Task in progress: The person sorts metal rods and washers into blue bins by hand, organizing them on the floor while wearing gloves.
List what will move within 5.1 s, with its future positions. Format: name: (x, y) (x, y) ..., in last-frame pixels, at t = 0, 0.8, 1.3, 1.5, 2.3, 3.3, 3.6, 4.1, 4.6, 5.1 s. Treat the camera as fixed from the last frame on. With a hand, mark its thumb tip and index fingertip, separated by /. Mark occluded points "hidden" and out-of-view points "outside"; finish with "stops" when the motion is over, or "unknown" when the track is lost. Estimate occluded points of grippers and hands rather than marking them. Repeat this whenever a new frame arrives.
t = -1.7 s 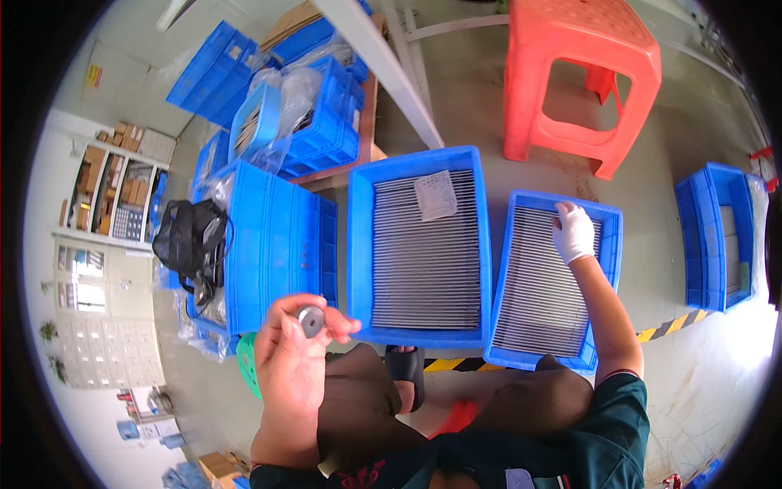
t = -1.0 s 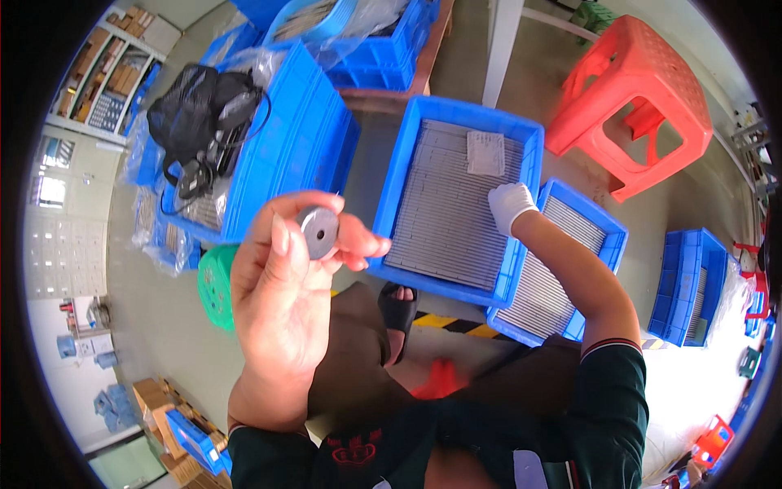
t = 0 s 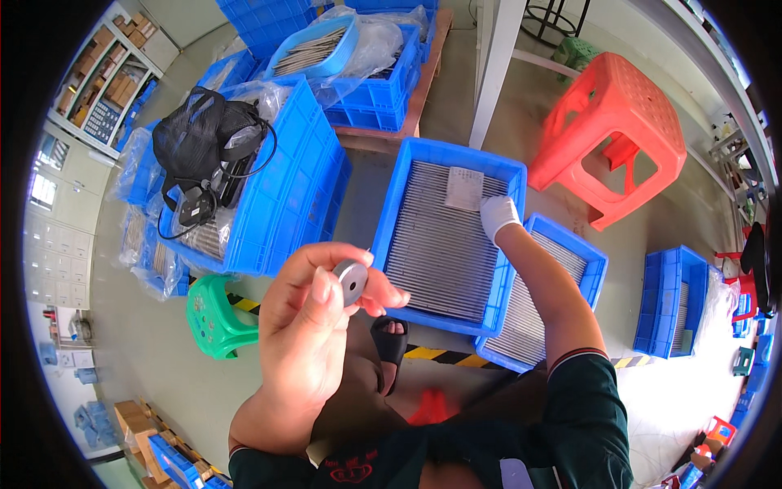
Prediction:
round metal washer-like ring: (349, 284) (338, 275) (329, 267) (326, 244) (467, 257) (439, 255) (460, 260) (454, 271) (434, 252) (446, 263)
bunch of metal rods: hidden (444, 193) (438, 200) (446, 208) (562, 285) (545, 292) (538, 288) (536, 295) (535, 295) (522, 306)
left hand: (311, 269)/(365, 256) (295, 262)/(350, 253) (286, 254)/(345, 245) (289, 230)/(342, 223) (456, 239)/(468, 242) (449, 262)/(448, 256) (457, 260)/(459, 257) (452, 281)/(458, 260) (441, 263)/(443, 245) (449, 267)/(448, 260)
right hand: (493, 214)/(493, 207) (487, 213)/(483, 211) (468, 212)/(475, 212) (463, 231)/(477, 234) (583, 334)/(590, 336) (571, 338)/(586, 347) (564, 337)/(582, 346) (566, 342)/(584, 350) (562, 341)/(580, 348) (558, 344)/(575, 349)

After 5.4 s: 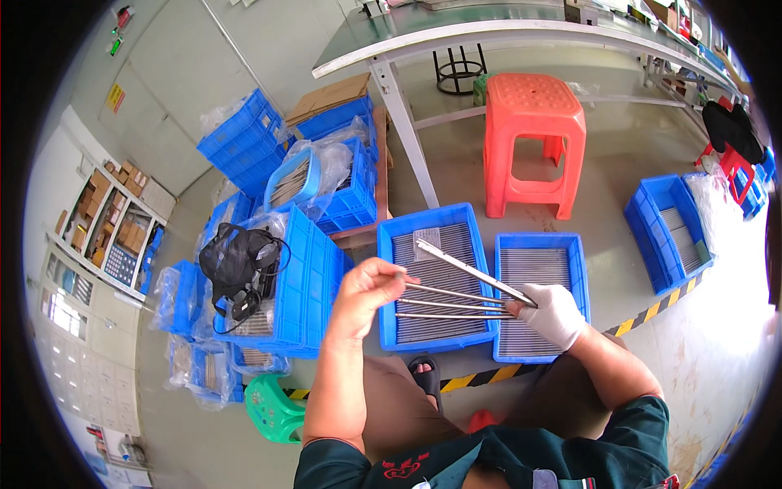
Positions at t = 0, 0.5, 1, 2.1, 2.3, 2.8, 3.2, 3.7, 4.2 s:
round metal washer-like ring: (400, 276) (398, 274) (378, 268) (396, 281) (397, 282) (370, 272) hidden hidden hidden
bunch of metal rods: (466, 291) (456, 310) (455, 315) (451, 331) (452, 332) (459, 286) (447, 278) (459, 308) (461, 278)
left hand: (396, 277)/(396, 268) (392, 274)/(400, 274) (377, 271)/(383, 264) (399, 282)/(404, 275) (399, 287)/(403, 276) (368, 260)/(369, 254) (494, 303)/(503, 287) (469, 293)/(459, 281) (417, 285)/(424, 256)
right hand: (509, 304)/(520, 301) (499, 322)/(505, 340) (497, 327)/(502, 344) (489, 338)/(500, 351) (487, 339)/(499, 353) (496, 329)/(504, 338) (471, 342)/(475, 337) (494, 334)/(473, 363) (488, 307)/(492, 331)

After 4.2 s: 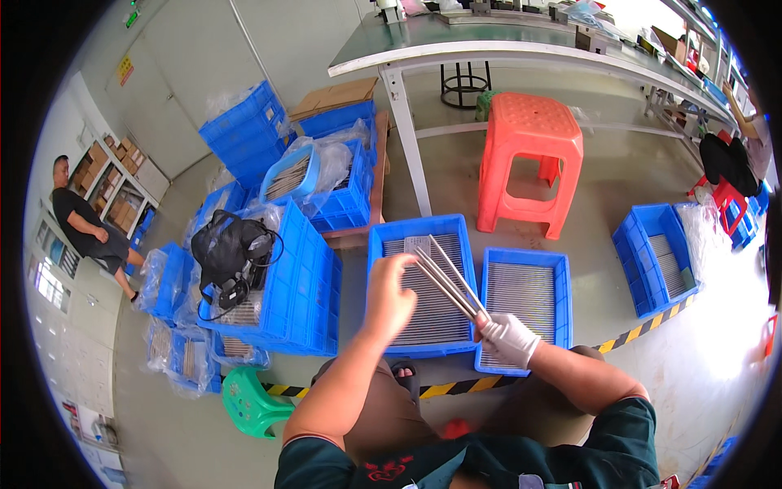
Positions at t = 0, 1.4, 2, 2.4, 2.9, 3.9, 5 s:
round metal washer-like ring: hidden (396, 284) (392, 275) (410, 288) (384, 271) (354, 278) hidden
bunch of metal rods: (452, 285) (466, 272) (464, 278) (463, 287) (458, 291) (447, 308) (450, 296)
left hand: (408, 289)/(418, 261) (400, 286)/(401, 276) (390, 276)/(393, 272) (412, 294)/(412, 279) (380, 265)/(386, 262) (367, 281)/(371, 266) (391, 283)/(387, 286)
right hand: (476, 315)/(478, 339) (495, 308)/(515, 307) (494, 309)/(514, 308) (495, 312)/(513, 310) (492, 320)/(494, 327) (486, 334)/(489, 334) (500, 316)/(513, 316)

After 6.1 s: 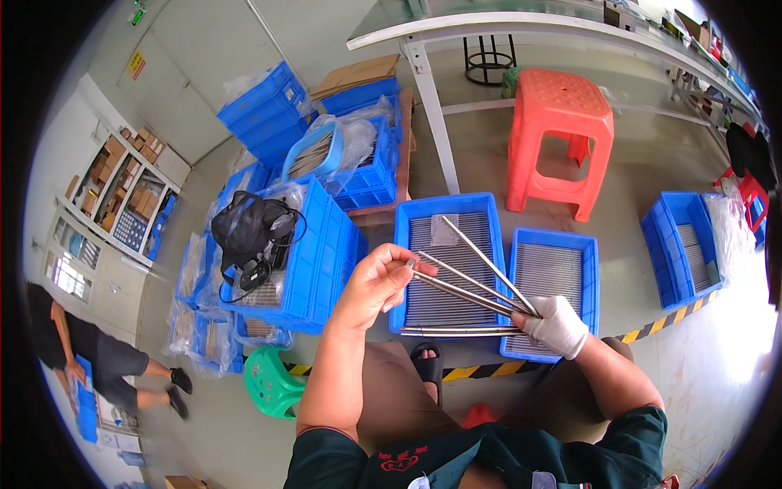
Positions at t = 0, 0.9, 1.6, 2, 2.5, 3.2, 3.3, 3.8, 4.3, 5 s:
round metal washer-like ring: (409, 265) (410, 260) (411, 254) (412, 267) (378, 247) (457, 249) (438, 242) (438, 255) (440, 257) (439, 264)
bunch of metal rods: (472, 293) (472, 307) (464, 324) (464, 337) (464, 336) (537, 290) (561, 276) (540, 267) (540, 259) (543, 258)
left hand: (408, 265)/(414, 261) (408, 260)/(415, 257) (406, 253)/(418, 252) (414, 274)/(420, 260) (378, 241)/(388, 239) (462, 253)/(469, 245) (435, 240)/(443, 232) (433, 246)/(434, 247) (438, 246)/(433, 251) (439, 256)/(430, 256)
right hand: (513, 317)/(518, 318) (511, 321)/(518, 327) (504, 335)/(511, 341) (503, 345)/(507, 352) (505, 357)/(512, 347) (563, 305)/(580, 299) (578, 297)/(592, 296) (560, 278)/(566, 274) (545, 267)/(549, 259) (547, 264)/(548, 263)

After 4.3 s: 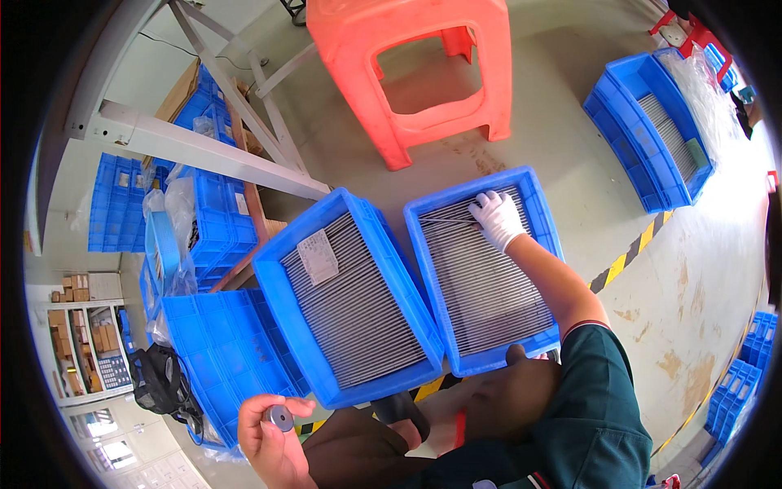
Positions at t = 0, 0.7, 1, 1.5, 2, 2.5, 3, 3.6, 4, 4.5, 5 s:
round metal washer-like ring: (280, 418) (284, 425) (286, 427) (288, 429) (237, 449) (228, 463) (223, 453) (221, 428) (272, 426) (278, 411) (281, 412)
bunch of metal rods: hidden hidden hidden hidden hidden (347, 281) (335, 283) (330, 335) (387, 385) (382, 386) (379, 393)
left hand: (263, 423)/(273, 400) (271, 434)/(275, 406) (275, 437)/(278, 408) (274, 435)/(280, 409) (225, 454)/(232, 428) (222, 469)/(222, 445) (210, 454)/(214, 435) (204, 427)/(216, 414) (248, 427)/(283, 419) (266, 414)/(274, 399) (276, 416)/(281, 403)
right hand: (476, 221)/(477, 210) (478, 216)/(479, 214) (485, 220)/(484, 218) (485, 207)/(484, 206) (380, 259)/(377, 257) (378, 257)/(378, 256) (362, 277)/(369, 266) (412, 381)/(437, 365) (468, 414)/(500, 411) (459, 409)/(493, 401) (454, 417)/(481, 404)

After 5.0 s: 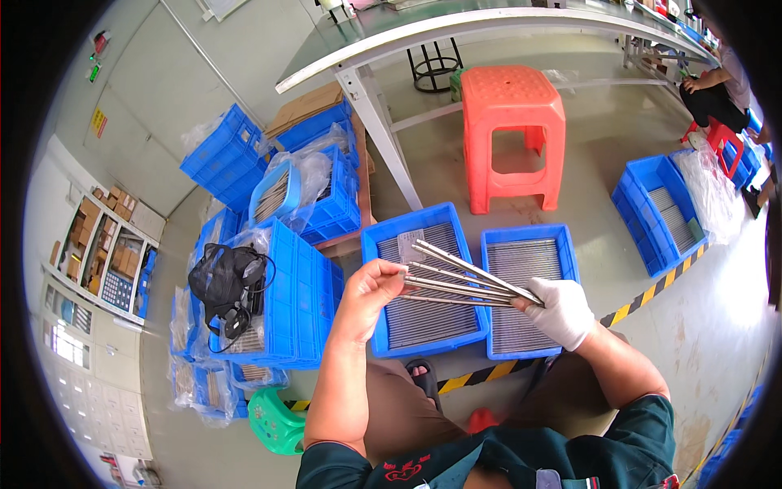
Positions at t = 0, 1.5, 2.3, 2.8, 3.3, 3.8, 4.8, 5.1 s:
round metal washer-like ring: (402, 278) (399, 280) (395, 280) (362, 270) (394, 282) hidden hidden hidden
bunch of metal rods: (473, 280) (463, 296) (455, 312) (454, 316) (451, 329) (460, 278) (453, 301) (461, 273)
left hand: (399, 276)/(405, 271) (395, 276)/(403, 275) (389, 276)/(397, 281) (368, 272)/(373, 269) (393, 284)/(400, 275) (373, 269)/(376, 260) (469, 295)/(465, 273) (405, 286)/(405, 256)
right hand: (516, 301)/(531, 299) (507, 308)/(525, 308) (499, 320)/(513, 322) (498, 326)/(508, 328) (493, 335)/(503, 336) (492, 332)/(498, 332) (486, 349)/(468, 361) (484, 306)/(491, 319)

